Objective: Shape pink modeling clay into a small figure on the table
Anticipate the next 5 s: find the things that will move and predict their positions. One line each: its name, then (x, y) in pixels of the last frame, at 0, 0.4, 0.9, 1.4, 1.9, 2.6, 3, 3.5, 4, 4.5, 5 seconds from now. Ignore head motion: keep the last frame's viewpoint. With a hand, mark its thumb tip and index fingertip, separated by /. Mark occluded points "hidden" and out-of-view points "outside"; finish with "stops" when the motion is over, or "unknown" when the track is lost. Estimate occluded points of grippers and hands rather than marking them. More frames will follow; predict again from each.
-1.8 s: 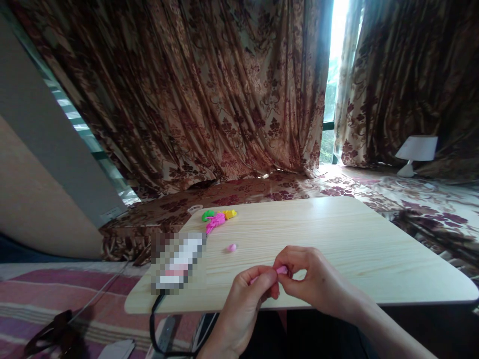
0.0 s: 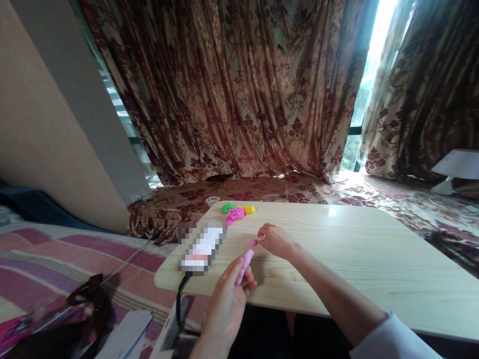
large piece of light pink clay: (244, 266) (290, 271) (302, 272) (296, 278) (296, 277) (311, 280) (313, 276) (325, 279) (328, 280) (329, 276) (324, 278)
left hand: (244, 259)/(251, 257) (284, 257)/(298, 263) (298, 252)/(312, 270) (297, 258)/(303, 275) (298, 257)/(302, 275) (294, 252)/(313, 247) (309, 264)/(320, 268) (317, 273)/(334, 280) (329, 278)/(337, 281) (319, 276)/(335, 302) (316, 276)/(335, 292)
right hand: (260, 239)/(258, 233) (298, 257)/(291, 260) (325, 262)/(312, 256) (323, 268)/(311, 267) (325, 268)/(312, 265) (313, 276)/(306, 272) (325, 273)/(315, 255) (331, 273)/(319, 265) (329, 266)/(320, 269) (330, 271)/(317, 269) (333, 259)/(319, 267)

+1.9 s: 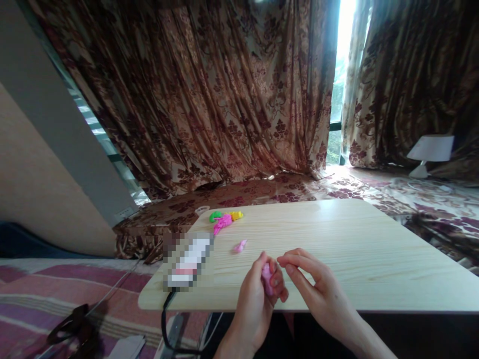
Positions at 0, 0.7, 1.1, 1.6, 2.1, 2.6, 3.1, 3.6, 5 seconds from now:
large piece of light pink clay: (266, 278) (279, 279) (281, 276) (290, 277) (294, 277) (294, 273) (292, 275) (291, 267) (291, 276)
left hand: (269, 259)/(271, 276) (263, 254)/(283, 247) (278, 264)/(289, 267) (285, 271)/(299, 276) (294, 275)/(303, 277) (287, 274)/(300, 297) (286, 275)/(303, 287) (290, 277)/(296, 274) (286, 276)/(295, 289)
right hand: (289, 266)/(277, 265) (280, 275)/(274, 273) (290, 271)/(280, 254) (294, 270)/(284, 264) (294, 264)/(287, 268) (293, 268)/(284, 268) (297, 257)/(287, 266) (295, 266)/(288, 260) (295, 268)/(288, 276)

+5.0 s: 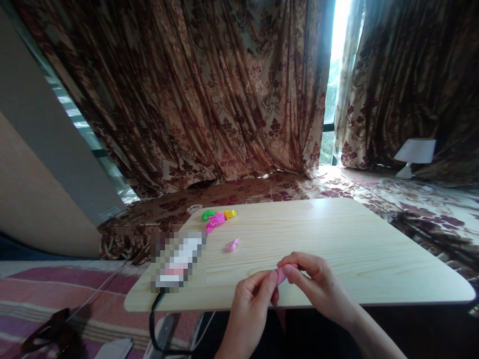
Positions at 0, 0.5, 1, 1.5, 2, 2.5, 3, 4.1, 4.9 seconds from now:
large piece of light pink clay: (282, 274) (278, 272) (273, 271) (267, 269) (262, 267) (290, 266) (287, 292) (292, 260) (291, 270)
left hand: (278, 274)/(286, 287) (264, 252)/(281, 244) (253, 250)/(273, 236) (252, 246)/(270, 229) (250, 241)/(273, 225) (290, 258)/(296, 252) (285, 264)/(299, 286) (281, 263)/(280, 250) (285, 277)/(285, 262)
right hand: (286, 266)/(280, 274) (281, 261)/(276, 276) (260, 273)/(256, 241) (267, 254)/(264, 225) (265, 268)/(264, 231) unknown

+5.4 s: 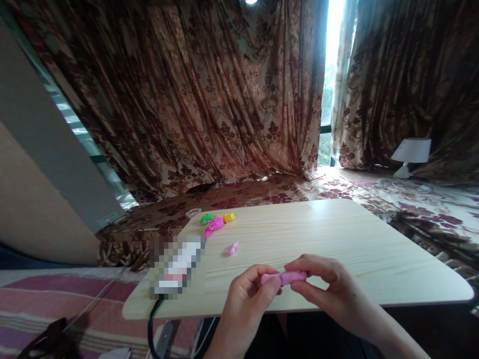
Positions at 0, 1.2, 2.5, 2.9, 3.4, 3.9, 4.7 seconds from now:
large piece of light pink clay: (284, 278) (280, 277) (294, 293) (277, 271) (272, 266) (268, 261) hidden
left hand: (279, 276)/(281, 279) (279, 274)/(293, 279) (278, 256)/(297, 250) (262, 251)/(286, 237) (247, 247)/(268, 229) (250, 246)/(276, 229) (256, 246)/(279, 234)
right hand: (294, 286)/(286, 278) (290, 274)/(276, 264) (284, 246)/(277, 227) (270, 256)/(267, 228) (247, 275)/(247, 233) (256, 255)/(258, 224) (245, 284)/(244, 238)

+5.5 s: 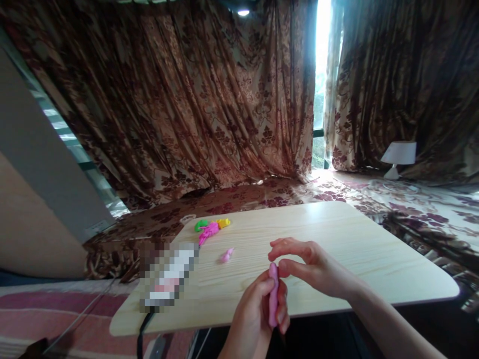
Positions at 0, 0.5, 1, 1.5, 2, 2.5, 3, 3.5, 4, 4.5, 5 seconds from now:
large piece of light pink clay: (273, 295) (268, 298) (265, 299) (267, 299) (272, 287) (280, 283) (289, 286) (286, 285) (279, 282) stops
left hand: (273, 273)/(284, 281) (273, 272)/(283, 292) (268, 271)/(276, 296) (272, 276)/(280, 292) (274, 275)/(273, 264) (273, 282)/(268, 260) (275, 296)/(275, 275) (278, 293)/(279, 281) (274, 286)/(271, 272) (278, 293)/(281, 285) (278, 291)/(280, 278)
right hand: (281, 262)/(272, 260) (284, 272)/(266, 263) (283, 285)/(262, 264) (281, 290)/(258, 271) (288, 292)/(282, 251) (288, 295)/(278, 277) (294, 296)/(287, 284) (294, 296)/(288, 277) (297, 290)/(290, 274) (293, 288)/(292, 291) (293, 284)/(289, 286)

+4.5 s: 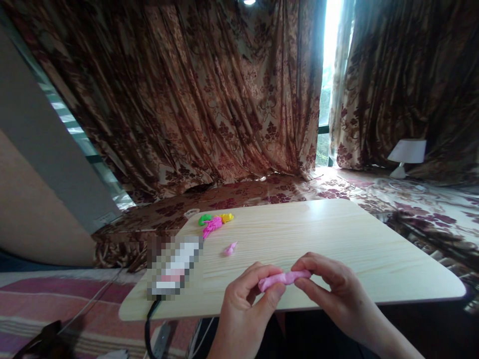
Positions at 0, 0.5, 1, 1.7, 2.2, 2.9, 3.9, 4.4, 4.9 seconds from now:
large piece of light pink clay: (284, 279) (285, 278) (286, 268) hidden hidden hidden (273, 277) hidden hidden
left hand: (283, 286)/(285, 278) (282, 284)/(284, 271) (278, 272)/(284, 268) (244, 269)/(247, 258) stops
right hand: (297, 281)/(296, 284) (297, 278)/(293, 279) (295, 273)/(286, 269) (282, 308)/(272, 277) (277, 312)/(273, 274) (278, 331)/(273, 283) (267, 288)/(268, 259) (262, 263)/(268, 244) (261, 263)/(269, 244)

